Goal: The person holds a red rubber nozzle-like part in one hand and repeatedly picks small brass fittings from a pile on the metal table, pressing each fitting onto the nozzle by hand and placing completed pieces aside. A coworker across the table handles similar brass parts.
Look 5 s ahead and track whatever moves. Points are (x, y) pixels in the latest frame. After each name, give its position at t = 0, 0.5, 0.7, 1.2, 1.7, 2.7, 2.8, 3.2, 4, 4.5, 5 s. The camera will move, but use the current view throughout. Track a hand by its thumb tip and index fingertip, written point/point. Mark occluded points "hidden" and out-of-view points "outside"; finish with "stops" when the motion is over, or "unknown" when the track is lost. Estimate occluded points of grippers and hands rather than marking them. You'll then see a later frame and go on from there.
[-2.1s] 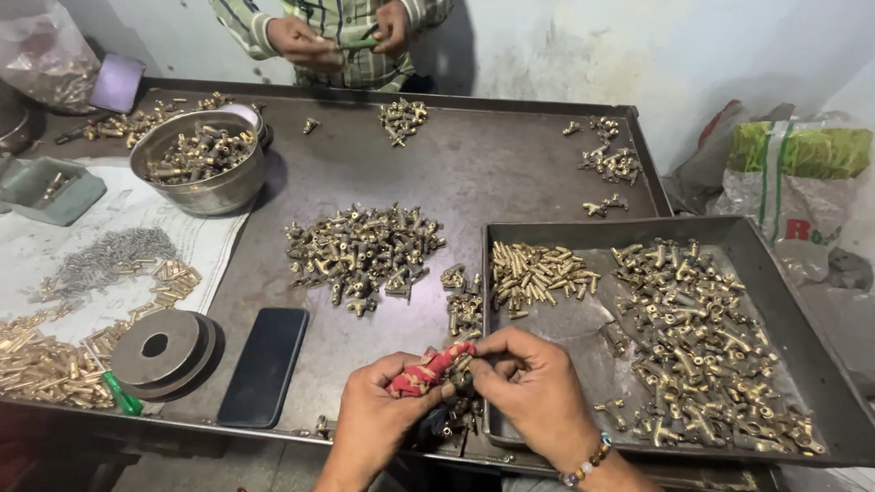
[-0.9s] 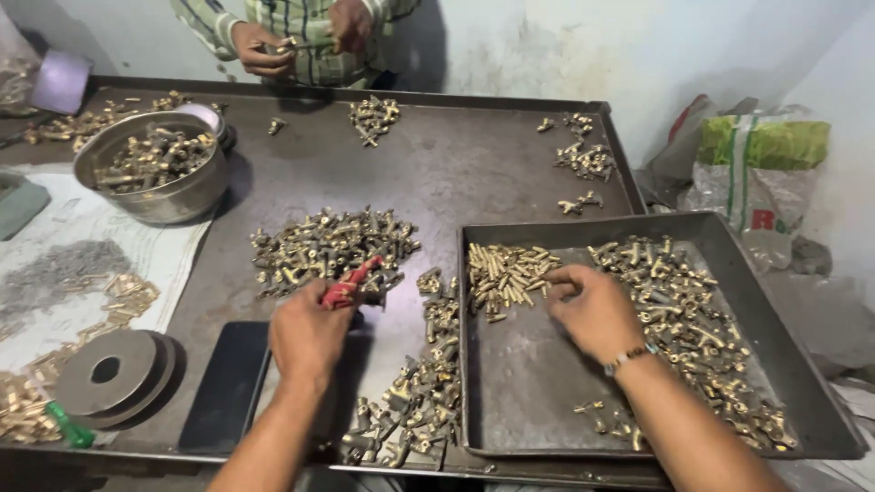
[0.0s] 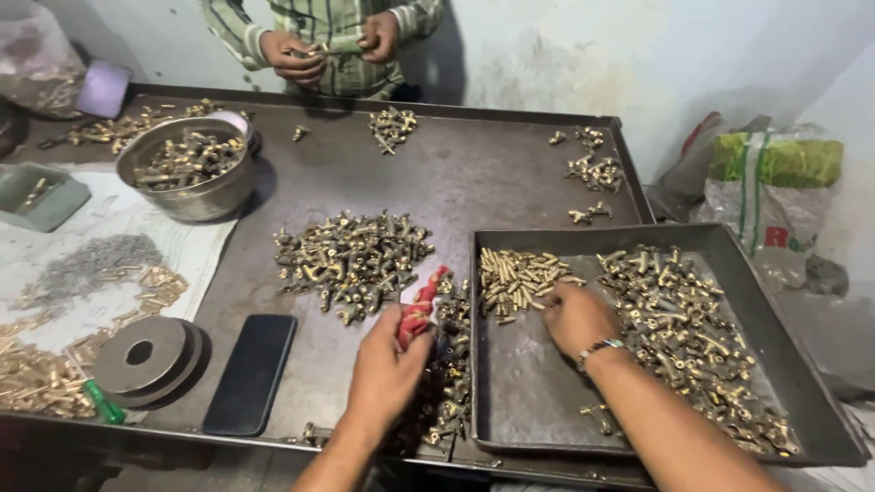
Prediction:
red cloth-wrapped nozzle tool: (420, 307) (480, 315) (464, 319) (459, 355) (354, 419) (382, 360) (379, 361) (406, 370) (346, 265) (353, 270) (480, 320)
small brass pin: hidden hidden hidden (494, 355) (475, 361) (440, 372) (440, 374) (453, 378) hidden hidden hidden
left hand: (425, 335)/(413, 325) (481, 344)/(465, 334) (478, 342)/(470, 353) (449, 384)/(436, 369) (324, 435)/(322, 419) (407, 376)/(419, 375) (407, 378)/(420, 374) (435, 391)/(436, 375) (345, 283)/(337, 270) (350, 290)/(340, 276) (484, 343)/(465, 334)
right hand: (548, 310)/(552, 305) (504, 352)/(500, 340) (500, 365)/(494, 346) (510, 352)/(499, 362) (491, 364)/(483, 367) (449, 382)/(439, 357) (451, 384)/(439, 356) (463, 380)/(462, 366) (549, 304)/(550, 283) (542, 307)/(544, 302) (503, 345)/(500, 336)

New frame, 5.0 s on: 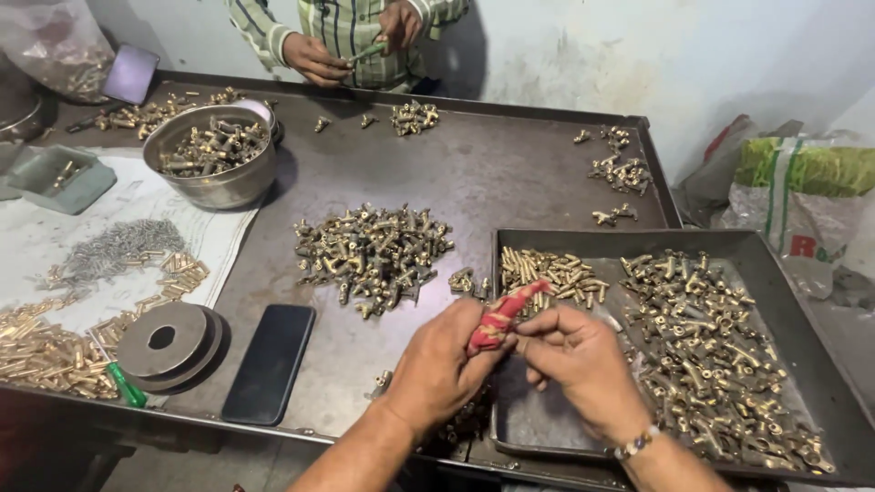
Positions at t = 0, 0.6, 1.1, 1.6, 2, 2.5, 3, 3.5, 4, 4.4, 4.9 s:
red cloth-wrapped nozzle tool: (500, 317) (504, 337) (444, 369) (381, 370) (418, 373) (429, 378) (373, 278) (386, 265) (374, 273) (418, 309) (482, 322)
small brass pin: hidden hidden (511, 366) (507, 368) (468, 375) hidden hidden hidden hidden hidden hidden
small brass pin: hidden hidden hidden hidden hidden hidden hidden hidden hidden (525, 325) (521, 343)
left hand: (504, 342)/(485, 331) (516, 363)/(511, 377) (437, 392)/(433, 366) (371, 380)/(376, 362) (435, 397)/(430, 379) (448, 400)/(444, 383) (384, 290)/(367, 288) (385, 276)/(371, 264) (388, 293)/(371, 293) (432, 337)/(426, 311) (479, 351)/(481, 326)
right hand: (522, 344)/(518, 334) (536, 371)/(524, 359) (529, 376)/(513, 372) (525, 373)/(514, 364) (482, 387)/(479, 371) (474, 394)/(470, 379) (538, 337)/(554, 289) (538, 313)/(550, 294) (553, 320)/(547, 306) (539, 335)/(540, 319) (505, 362)/(505, 347)

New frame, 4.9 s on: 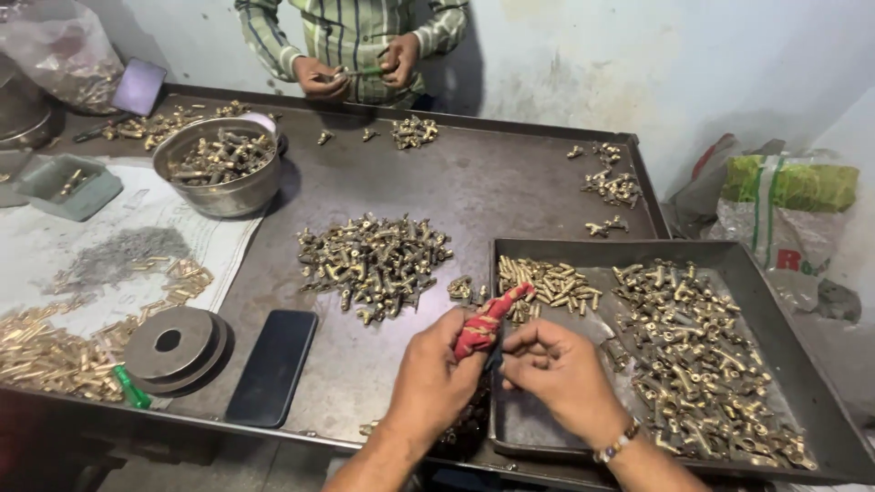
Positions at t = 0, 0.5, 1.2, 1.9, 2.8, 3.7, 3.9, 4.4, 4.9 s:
red cloth-wrapped nozzle tool: (487, 323) (504, 318) (407, 300) (381, 362) (373, 318) (327, 293) (327, 304) (417, 320) (465, 328)
small brass pin: (523, 348) (517, 368) (514, 354) (488, 374) hidden hidden hidden hidden hidden
brass valve body: hidden hidden hidden (414, 379) (396, 320) hidden hidden hidden hidden
small brass pin: hidden hidden hidden hidden hidden (540, 321) (538, 326) (506, 336) (502, 348)
left hand: (484, 350)/(486, 327) (507, 342)/(491, 324) (422, 318)/(397, 321) (398, 388)/(390, 389) (391, 333)/(381, 326) (347, 302)/(335, 307) (348, 313)/(340, 322) (444, 341)/(428, 335) (481, 350)/(466, 349)
right hand: (508, 363)/(508, 350) (526, 361)/(515, 373) (527, 365)/(519, 357) (506, 378)/(495, 364) (539, 354)/(534, 327) (546, 328)/(547, 312) (551, 333)/(550, 317) (516, 342)/(518, 340) (505, 381)/(499, 367)

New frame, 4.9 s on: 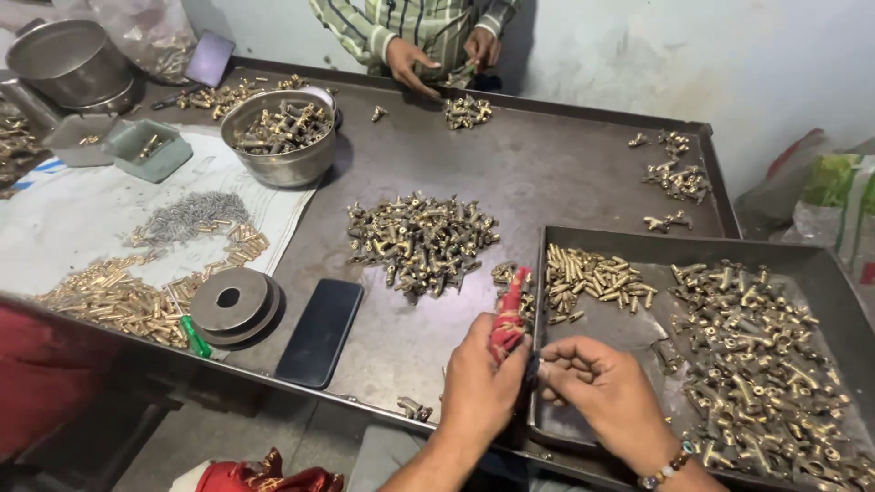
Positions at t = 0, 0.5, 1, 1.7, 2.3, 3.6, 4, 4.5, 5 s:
red cloth-wrapped nozzle tool: (509, 317) (459, 341) (426, 396) (465, 367) (458, 350) (457, 360) (445, 352) (507, 289) (497, 315)
small brass pin: (545, 341) (540, 354) (525, 363) (502, 374) hidden hidden hidden hidden hidden
brass valve body: hidden hidden hidden (486, 391) (482, 380) (397, 311) stops
small brass pin: hidden hidden hidden hidden hidden hidden (559, 310) (529, 327) (531, 330)
brass valve body: hidden hidden hidden hidden hidden hidden hidden (524, 370) (533, 420)
left hand: (524, 341)/(508, 338) (454, 365)/(456, 342) (412, 410)/(411, 397) (478, 398)/(471, 389) (475, 379)/(478, 368) (461, 382)/(439, 367) (445, 371)/(435, 360) (519, 311)/(502, 295) (513, 331)/(512, 353)
right hand: (546, 374)/(540, 360) (557, 358)/(545, 374) (542, 373)/(532, 367) (514, 384)/(509, 367) (497, 397)/(487, 345) (592, 309)/(598, 309) (578, 312)/(565, 306) (537, 329)/(516, 327) (520, 356)/(516, 352)

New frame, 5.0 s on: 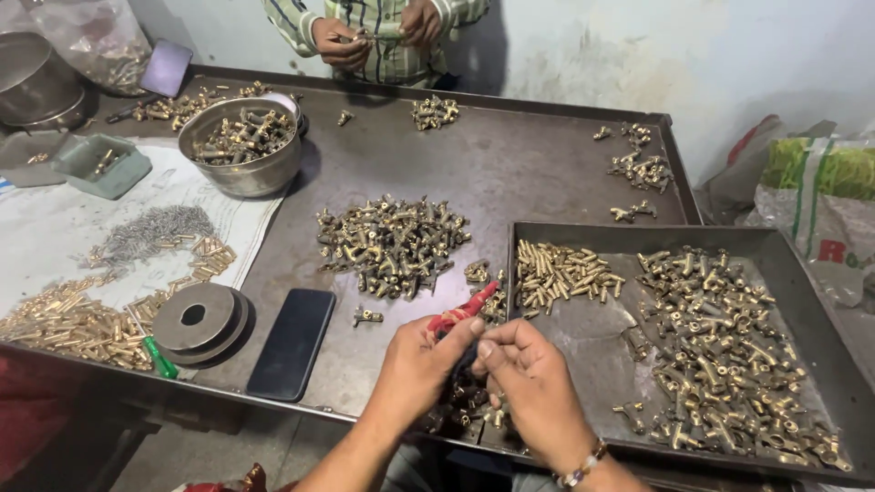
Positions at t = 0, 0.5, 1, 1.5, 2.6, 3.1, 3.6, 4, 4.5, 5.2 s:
red cloth-wrapped nozzle tool: (459, 313) (454, 336) (489, 359) (453, 319) (383, 256) (409, 307) (429, 360) (520, 260) (485, 272) (518, 296)
small brass pin: (494, 325) (497, 328) (509, 292) (497, 304) hidden hidden hidden hidden hidden hidden
brass valve body: (500, 414) (520, 402) hidden hidden hidden hidden hidden hidden hidden hidden
small brass pin: hidden hidden hidden hidden hidden (558, 277) (528, 272) hidden hidden hidden
left hand: (476, 327)/(477, 349) (475, 357)/(438, 357) (491, 373)/(488, 349) (456, 333)/(451, 317) (394, 268)/(375, 263) (408, 325)/(397, 309) (427, 382)/(433, 357) (532, 279)/(509, 270) (498, 292)/(498, 306) (542, 315)/(513, 287)
right hand: (485, 352)/(481, 348) (504, 331)/(494, 346) (526, 293)/(513, 302) (494, 310)/(493, 301) (546, 311)/(563, 292) (559, 281)/(562, 270) (539, 273)/(528, 278) (525, 287)/(517, 292) (521, 288)/(515, 307) (532, 280)/(524, 275)

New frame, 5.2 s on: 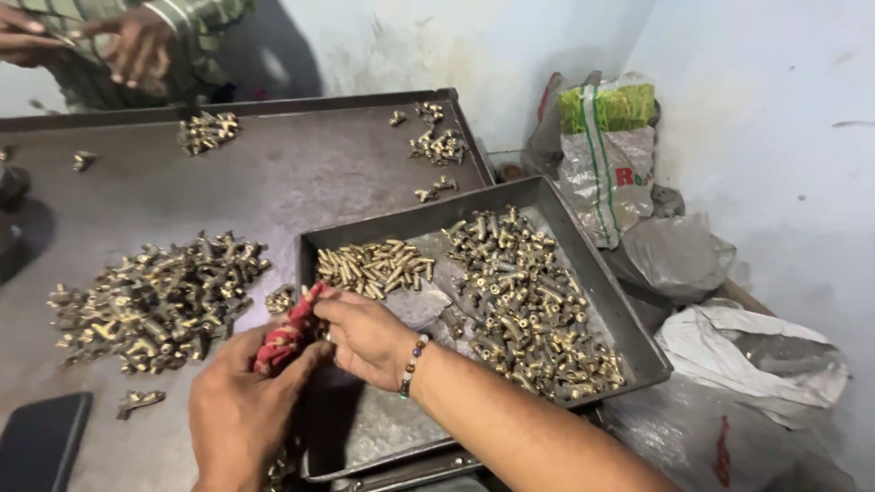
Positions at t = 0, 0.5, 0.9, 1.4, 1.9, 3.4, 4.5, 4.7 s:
red cloth-wrapped nozzle tool: (287, 335) (276, 334) (237, 333) (261, 370) (265, 367) (128, 296) (240, 318) (239, 309)
left hand: (319, 348)/(284, 324) (303, 352)/(287, 326) (269, 350)/(250, 341) (265, 397)/(253, 361) (265, 396)/(259, 361) (159, 302)/(130, 315) (259, 340)/(255, 351) (256, 331)/(244, 345)
right hand: (315, 305)/(302, 304) (317, 298)/(303, 301) (289, 316)/(285, 305) (290, 364)/(279, 354) (291, 360)/(279, 353) (343, 336)/(349, 320) (289, 326)/(296, 360) (277, 329)/(279, 341)

